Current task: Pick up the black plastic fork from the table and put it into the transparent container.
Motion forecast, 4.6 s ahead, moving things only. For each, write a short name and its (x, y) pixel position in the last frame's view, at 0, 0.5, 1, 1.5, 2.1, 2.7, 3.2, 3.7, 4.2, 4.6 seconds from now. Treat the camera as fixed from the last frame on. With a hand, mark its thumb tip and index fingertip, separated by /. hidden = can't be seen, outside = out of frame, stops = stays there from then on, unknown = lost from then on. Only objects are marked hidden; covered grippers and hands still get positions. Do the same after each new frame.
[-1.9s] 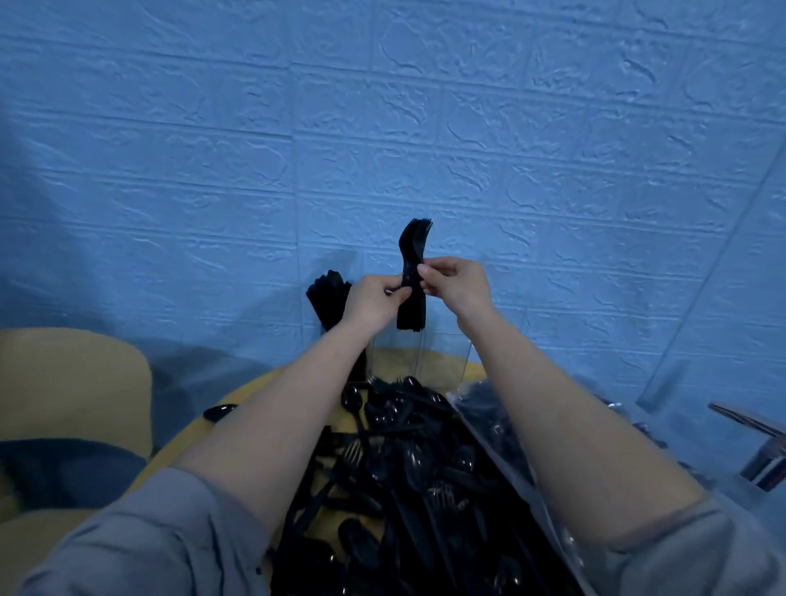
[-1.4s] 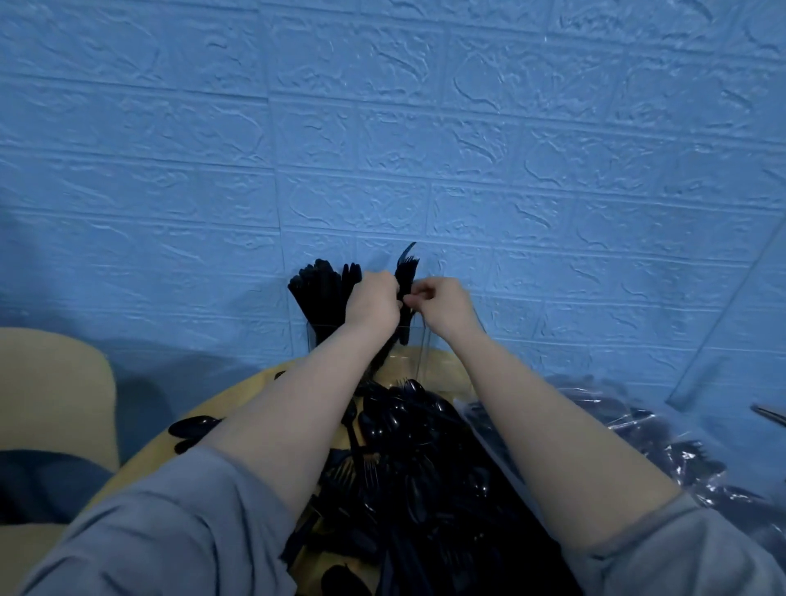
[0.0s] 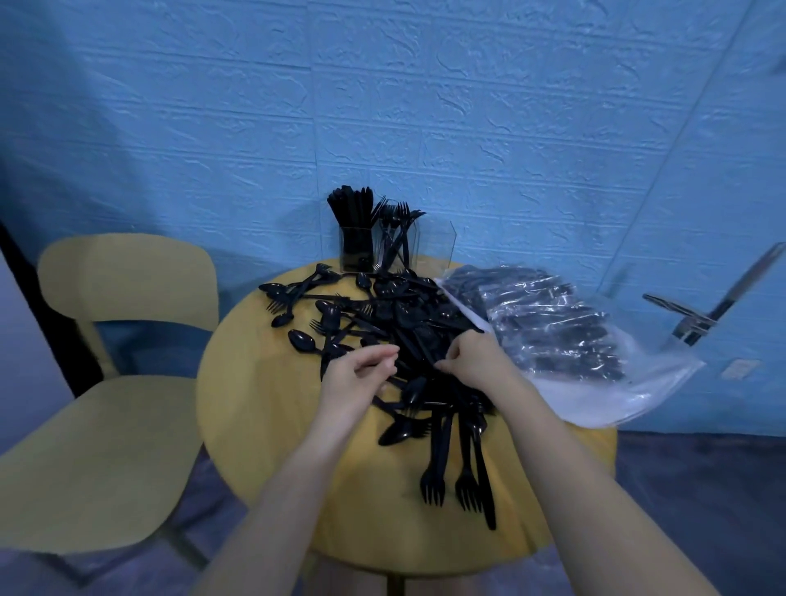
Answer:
stack of black plastic forks: hidden hidden (397, 370) (385, 373) (359, 378) (350, 388) (340, 391) (334, 389) (337, 389) (350, 400)
black plastic fork: hidden (436, 360) (412, 372) (401, 373) hidden hidden hidden hidden hidden hidden
left hand: (391, 361)/(398, 347) (402, 378)/(407, 364) (404, 396)/(403, 375) (405, 407)/(396, 379) (367, 415)/(366, 385) (356, 427)/(354, 392) (348, 423)/(346, 394) (343, 421)/(344, 392) (345, 423)/(338, 395) (358, 435)/(365, 410)
right hand: (434, 363)/(449, 368) (430, 350)/(427, 355) (405, 367)/(408, 368) (393, 375)/(399, 374) (433, 355)/(438, 359) (432, 414)/(422, 396) (419, 406)/(423, 398) (363, 384)/(374, 382) (392, 336)/(391, 335) (369, 412)/(360, 404)

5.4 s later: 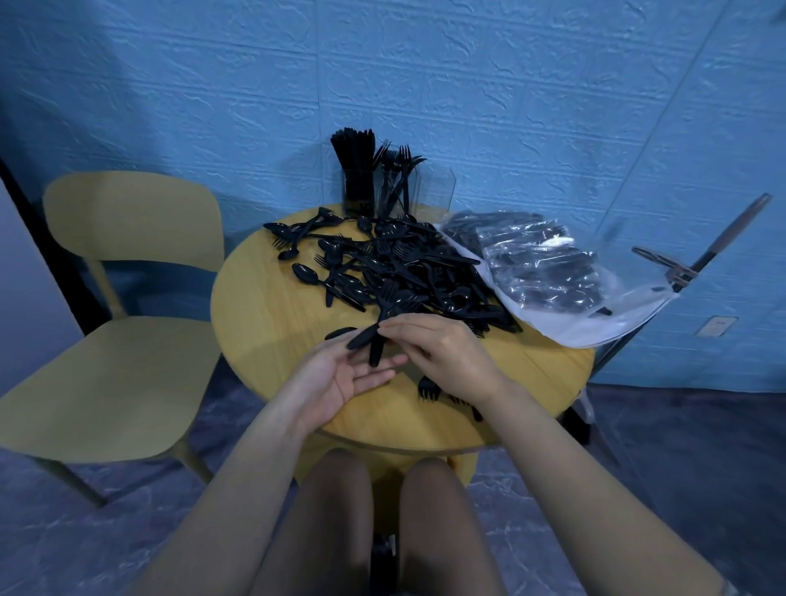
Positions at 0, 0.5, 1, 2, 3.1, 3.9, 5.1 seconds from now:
stack of black plastic forks: (382, 328) (383, 320) (374, 316) (373, 315) (373, 319) (367, 316) (350, 308)
black plastic fork: hidden (429, 365) (429, 365) (429, 365) (385, 308) hidden hidden
left hand: (369, 331)/(393, 330) (379, 346)/(392, 326) (375, 349)/(385, 326) (374, 345)/(384, 324) (376, 343)/(381, 325) (370, 341)/(377, 323) (355, 332)/(366, 317)
right hand: (398, 342)/(380, 328) (454, 356)/(438, 348) (462, 327)/(450, 316) (451, 320)/(441, 311) (382, 309)/(379, 313) (461, 346)/(431, 346) (372, 298)/(372, 297)

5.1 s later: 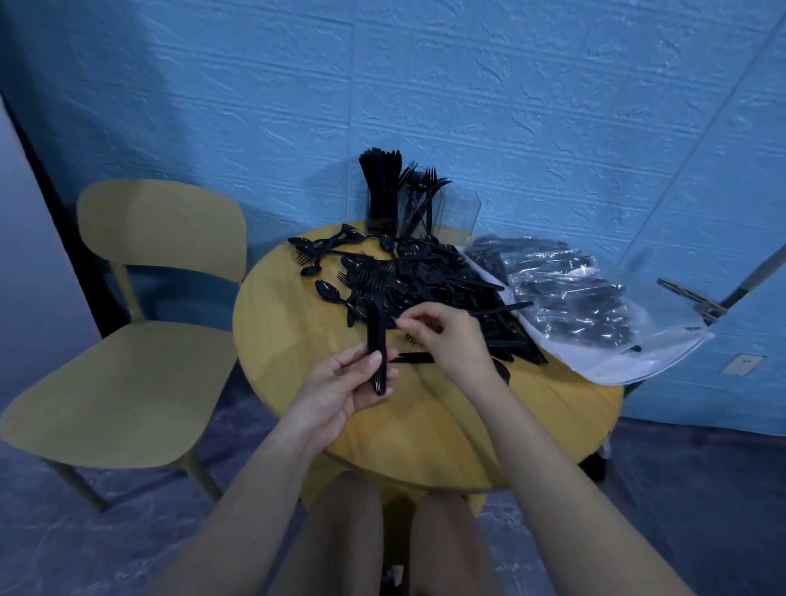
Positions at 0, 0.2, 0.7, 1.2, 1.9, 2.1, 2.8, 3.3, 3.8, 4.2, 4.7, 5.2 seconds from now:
stack of black plastic forks: (376, 332) (358, 324) (359, 324) (368, 327) (379, 333) (378, 330) (366, 322) (355, 314) (375, 255) (382, 249) (390, 250) (398, 254)
black plastic fork: hidden hidden (423, 340) (433, 288) hidden hidden hidden hidden hidden hidden hidden hidden
black plastic fork: hidden hidden hidden hidden hidden (466, 349) (441, 322) (362, 309) hidden hidden hidden hidden
black plastic fork: hidden hidden hidden hidden hidden hidden hidden hidden hidden hidden (425, 251) (407, 251)
left hand: (381, 358)/(391, 342) (368, 350)/(378, 336) (368, 350)/(378, 331) (375, 353)/(386, 342) (381, 362)/(396, 349) (382, 361)/(395, 348) (376, 353)/(384, 336) (365, 338)/(368, 321) (386, 273)/(391, 262) (392, 263)/(396, 254) (397, 265)/(402, 254) (405, 271)/(409, 256)
right hand: (398, 322)/(397, 321) (443, 332)/(432, 323) (422, 324)/(415, 322) (454, 246)/(450, 239) (446, 323)/(445, 322) (469, 342)/(469, 339) (436, 311)/(434, 305) (360, 310)/(358, 309) (455, 278)/(453, 272) (453, 286)/(452, 277) (419, 235)/(422, 238) (403, 245)/(408, 248)

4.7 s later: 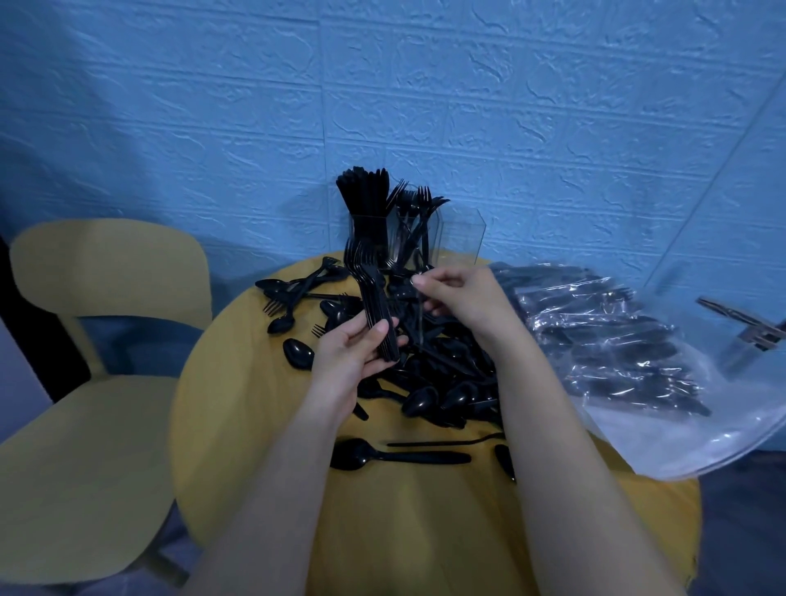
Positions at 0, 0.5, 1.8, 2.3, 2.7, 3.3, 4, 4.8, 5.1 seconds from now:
stack of black plastic forks: (375, 301) (386, 306) (360, 298) (372, 300) (337, 291) (376, 299) (332, 289) (358, 287) (346, 275)
black plastic fork: (420, 301) (397, 301) hidden hidden hidden hidden hidden hidden hidden
black plastic fork: hidden hidden (455, 291) (381, 298) hidden hidden hidden hidden hidden
left hand: (385, 321)/(390, 304) (396, 328)/(399, 307) (373, 320)/(376, 304) (384, 320)/(387, 296) (355, 311)/(356, 297) (384, 320)/(390, 300) (350, 312)/(348, 295) (374, 314)/(372, 291) (369, 303)/(365, 279)
right hand: (411, 280)/(415, 284) (391, 294)/(398, 296) (450, 287)/(451, 286) (377, 286)/(374, 286) (444, 332)/(440, 322) (383, 271)/(390, 274) (393, 325)/(402, 326) (370, 280)/(374, 284) (358, 267)/(364, 272)

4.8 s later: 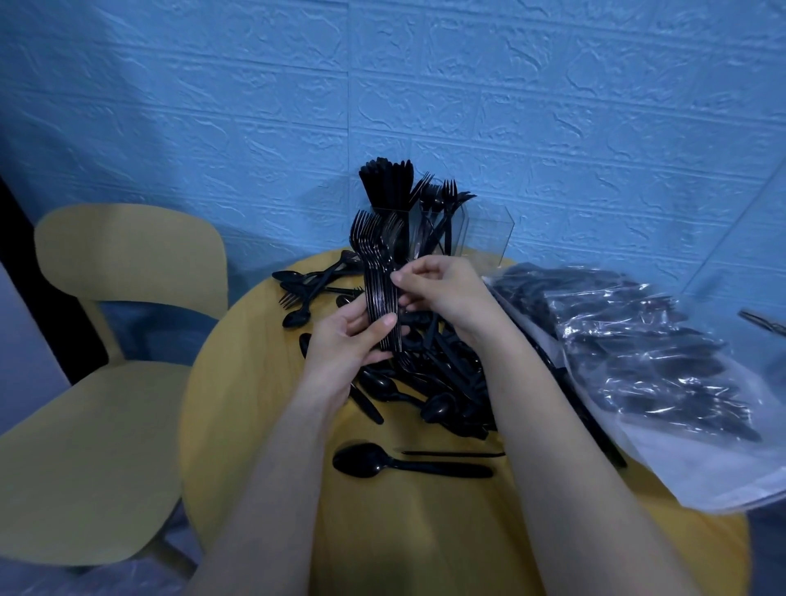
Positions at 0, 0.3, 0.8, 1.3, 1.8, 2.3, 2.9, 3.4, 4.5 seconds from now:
stack of black plastic forks: (379, 283) (368, 270) (336, 260) (373, 266) (388, 282) (302, 259) (276, 267) (278, 265) (302, 266)
black plastic fork: hidden hidden hidden (411, 255) (400, 280) hidden hidden hidden hidden
black plastic fork: hidden hidden hidden hidden hidden hidden hidden (356, 272) (320, 257)
left hand: (395, 313)/(395, 287) (390, 300)/(387, 275) (355, 285)/(354, 266) (386, 302)/(388, 274) (399, 315)/(404, 291) (320, 287)/(320, 268) (296, 287)/(294, 274) (298, 286)/(296, 271) (315, 285)/(320, 269)
right hand: (392, 276)/(396, 280) (380, 262)/(386, 268) (397, 380)/(409, 358) (418, 228)/(422, 243) (396, 257)/(403, 260) (378, 240)/(380, 243) (344, 261)/(333, 263) (366, 249)/(360, 254) (316, 250)/(326, 239)

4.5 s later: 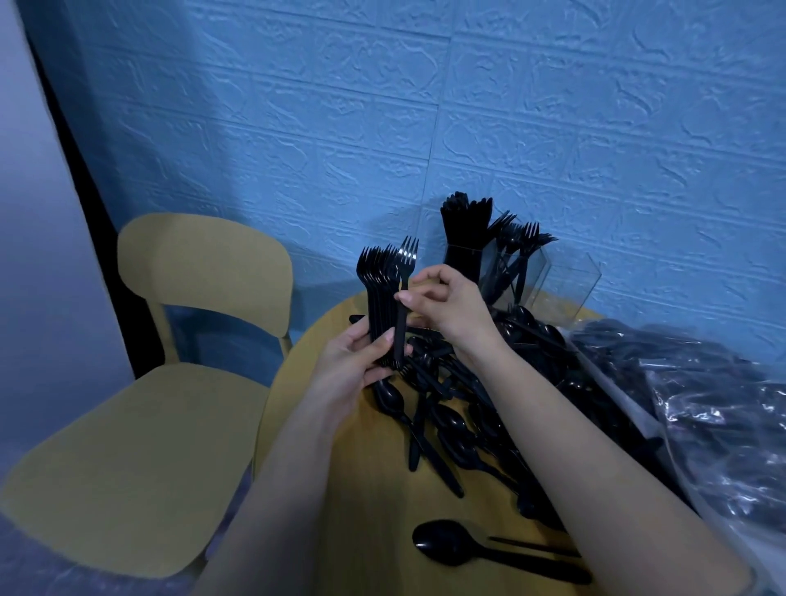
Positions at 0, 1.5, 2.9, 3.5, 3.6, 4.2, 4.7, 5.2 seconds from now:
stack of black plastic forks: (382, 307) (549, 191) (514, 265) stops
black plastic spoon: hidden hidden (407, 381) (432, 367) (440, 345) hidden hidden hidden
black plastic spoon: hidden hidden hidden hidden hidden (411, 410) (414, 353) (410, 404)
left hand: (395, 331)/(398, 312) (529, 231)/(534, 210) (359, 332)/(370, 321) (373, 341)/(381, 330) (382, 340)/(387, 332) (448, 365)/(434, 342) (437, 308)/(430, 293) (434, 369)/(430, 344)
right hand: (399, 294)/(411, 284) (534, 199)/(539, 206) (424, 344)/(420, 339) (412, 355)/(410, 348) (421, 340)/(423, 332) (497, 360)/(493, 348) (456, 347)/(458, 346) (475, 338)/(475, 339)

